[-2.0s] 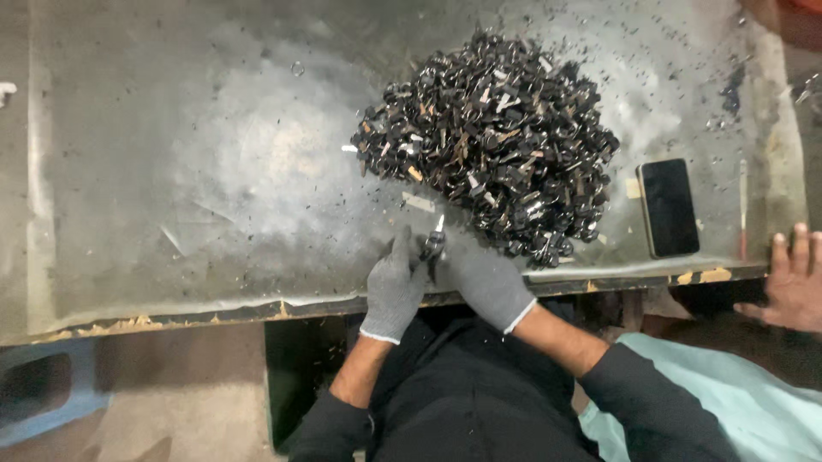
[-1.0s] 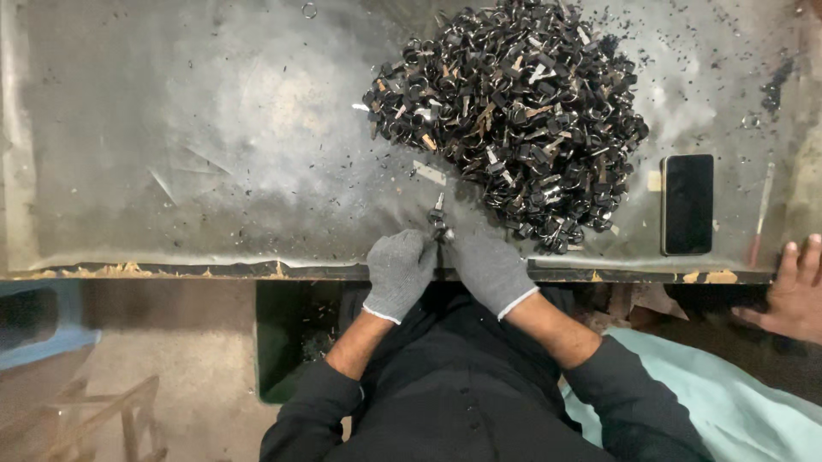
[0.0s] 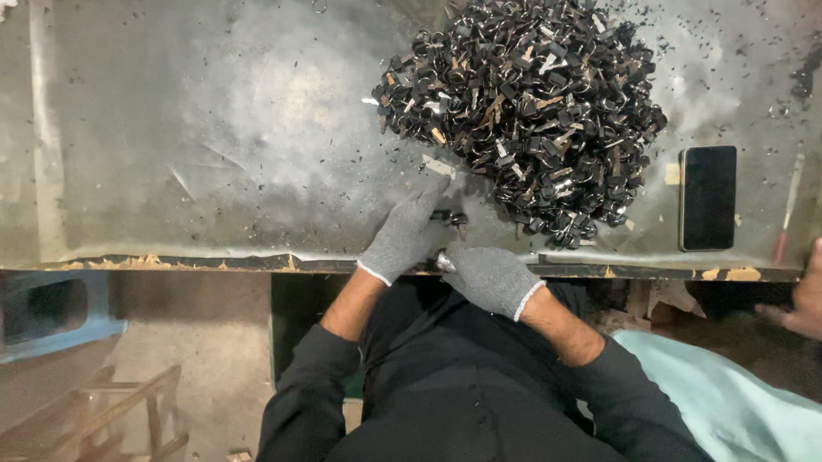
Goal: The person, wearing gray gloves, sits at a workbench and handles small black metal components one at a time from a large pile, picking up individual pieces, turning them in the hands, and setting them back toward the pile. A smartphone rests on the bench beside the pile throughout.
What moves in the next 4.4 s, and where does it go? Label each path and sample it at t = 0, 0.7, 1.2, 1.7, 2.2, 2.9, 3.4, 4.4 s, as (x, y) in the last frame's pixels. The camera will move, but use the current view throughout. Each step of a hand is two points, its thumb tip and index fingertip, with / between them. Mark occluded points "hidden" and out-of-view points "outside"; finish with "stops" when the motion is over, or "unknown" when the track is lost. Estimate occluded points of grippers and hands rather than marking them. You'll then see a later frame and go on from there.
small metal trimming blade: (444, 262) (463, 235) (458, 238) (469, 235) (457, 231) hidden hidden (463, 220)
left hand: (448, 232)/(450, 184) (438, 227)/(450, 188) (431, 216)/(455, 186) (439, 233)/(452, 207) (441, 233)/(438, 223) (435, 239)/(437, 228) (434, 239)/(438, 229) (432, 238)/(427, 210)
right hand: (446, 276)/(454, 263) (463, 252)/(467, 198) (459, 251)/(464, 210) (468, 251)/(477, 233) (453, 244)/(462, 230) (460, 239)/(463, 236) (464, 240)/(466, 225) (454, 234)/(462, 224)

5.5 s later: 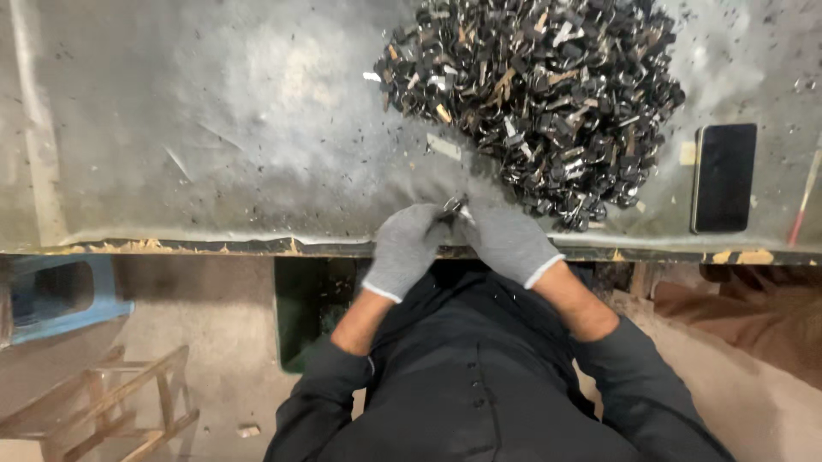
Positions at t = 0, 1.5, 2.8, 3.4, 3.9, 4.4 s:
black-headed keys on a ring: hidden (453, 178) (457, 202) (453, 193) (455, 194) (447, 198)
left hand: (442, 224)/(437, 213) (436, 194)/(438, 170) (440, 219)/(446, 203) (434, 213)/(437, 186) (436, 218)/(436, 210) (442, 226)/(439, 224)
right hand: (466, 227)/(472, 217) (461, 238)/(468, 222) (466, 218)/(477, 210) (466, 225)/(468, 200) (471, 225)/(474, 206) (463, 225)/(467, 208)

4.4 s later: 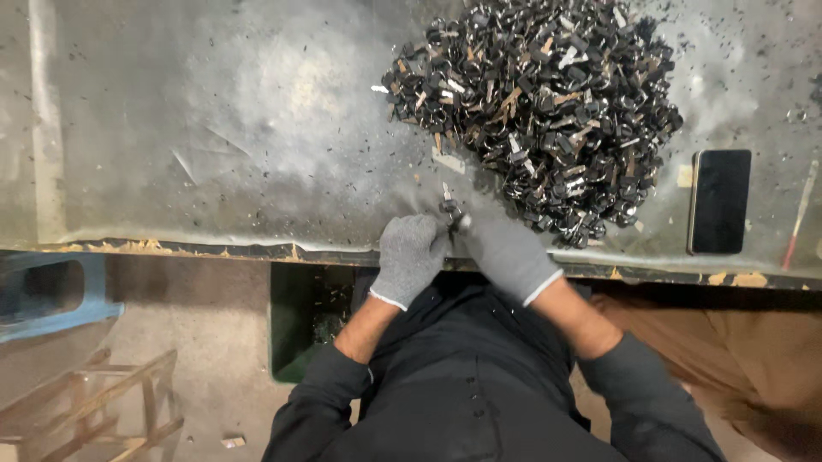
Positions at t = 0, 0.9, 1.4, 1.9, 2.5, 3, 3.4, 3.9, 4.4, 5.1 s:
small metal trimming blade: (464, 222) (472, 223) (476, 219) (480, 215) (469, 214) (470, 213) (466, 228) (478, 213) (478, 214) hidden
black-headed keys on a ring: (450, 210) (459, 200) (457, 199) (459, 205) (462, 207) (460, 200) (463, 214) (466, 212) (463, 208) (460, 209)
left hand: (443, 238)/(440, 236) (455, 218)/(453, 206) (449, 217)/(449, 208) (446, 220)/(440, 188) (451, 218)/(453, 210) (447, 221)/(452, 203) (451, 232)/(450, 230) (455, 229)/(447, 232) (454, 233)/(448, 231) (448, 235)/(445, 236)
right hand: (464, 237)/(469, 221) (468, 232)/(475, 214) (482, 224)/(484, 214) (475, 221)/(489, 208) (473, 220)/(484, 213) (464, 227)/(469, 217) (485, 239)/(486, 227) (470, 232)/(484, 221) (479, 226)/(483, 209) (479, 235)/(486, 213)

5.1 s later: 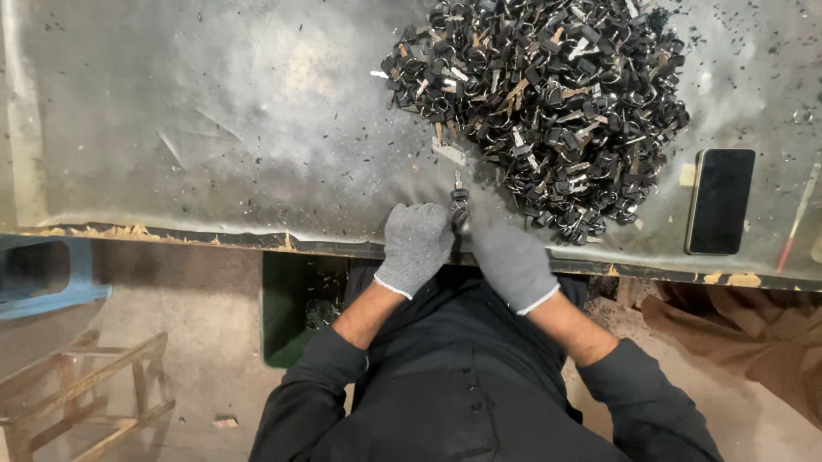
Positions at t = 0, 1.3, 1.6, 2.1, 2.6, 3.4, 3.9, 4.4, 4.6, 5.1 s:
small metal trimming blade: hidden (471, 217) (472, 205) (461, 227) (450, 247) (457, 209) (462, 208) (467, 205) stops
black-headed keys on a ring: hidden (460, 205) (463, 200) (468, 199) (469, 209) (450, 195) (450, 194) (448, 192) (450, 193) (457, 195)
left hand: (445, 228)/(443, 228) (448, 215)/(440, 202) (441, 217)/(446, 203) (442, 221)/(450, 204) (462, 205)/(489, 180) (441, 215)/(440, 199) (442, 214)/(440, 202) (442, 209)/(442, 197) (445, 211)/(439, 202) (443, 213)/(444, 205)
right hand: (477, 228)/(485, 207) (465, 232)/(478, 215) (472, 221)/(476, 209) (476, 219)/(491, 198) (459, 263)/(464, 249) (462, 224)/(470, 174) (460, 219)/(468, 206) (465, 218)/(465, 205) (470, 219)/(476, 195) (471, 216)/(475, 211)

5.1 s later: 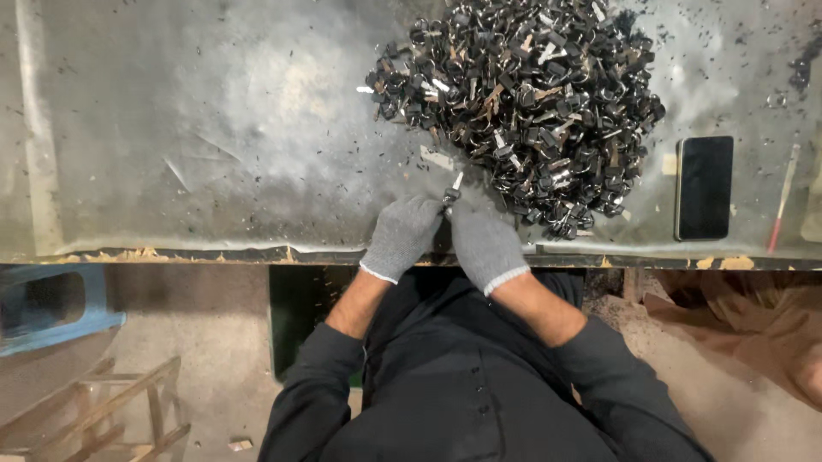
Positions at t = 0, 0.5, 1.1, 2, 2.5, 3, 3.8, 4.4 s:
small metal trimming blade: (462, 203) (463, 200) (461, 205) (440, 225) (455, 222) (456, 226) (465, 215) (480, 232)
left hand: (437, 217)/(437, 209) (435, 218)/(436, 202) (432, 224)/(428, 199) (426, 229)/(437, 209) (409, 239)/(416, 223) (432, 185)/(434, 140) (440, 220)/(444, 211) (449, 236)/(451, 217)
right hand: (464, 218)/(468, 213) (458, 216)/(465, 202) (454, 219)/(456, 193) (444, 234)/(454, 229) (460, 236)/(467, 214) (456, 236)/(468, 212) (466, 222)/(476, 218) (472, 244)/(480, 218)

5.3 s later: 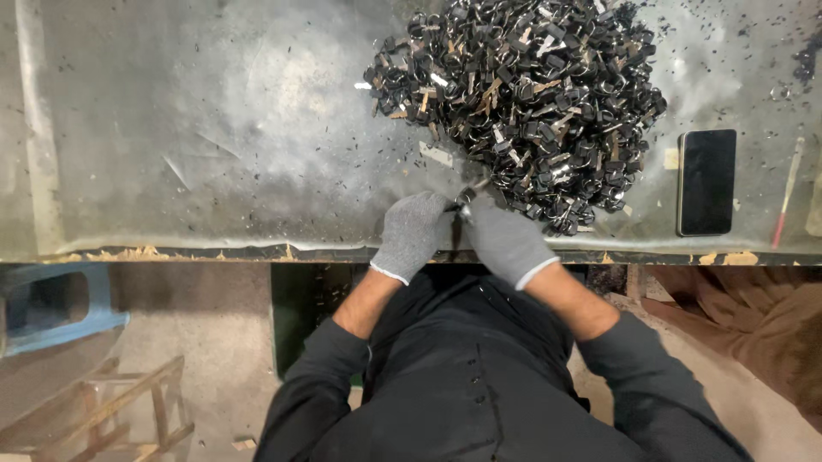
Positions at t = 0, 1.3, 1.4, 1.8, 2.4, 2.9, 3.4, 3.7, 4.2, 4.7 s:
black-headed keys on a ring: hidden hidden hidden hidden hidden (469, 203) (452, 187) (451, 191) (454, 200) (452, 200)
left hand: (447, 215)/(447, 207) (443, 215)/(440, 210) (444, 217)/(441, 212) (441, 219)/(438, 213) (376, 122)/(359, 102) (458, 208)/(462, 197) (440, 210)/(444, 200) (439, 209)/(440, 201) (441, 213)/(441, 204) (437, 216)/(442, 207)
right hand: (474, 223)/(483, 211) (471, 221)/(476, 216) (465, 219)/(475, 214) (474, 233)/(484, 215) (452, 232)/(463, 219) (469, 230)/(473, 216) (462, 214)/(469, 203) (473, 209)/(475, 192) (469, 221)/(479, 202) (468, 221)/(476, 212)

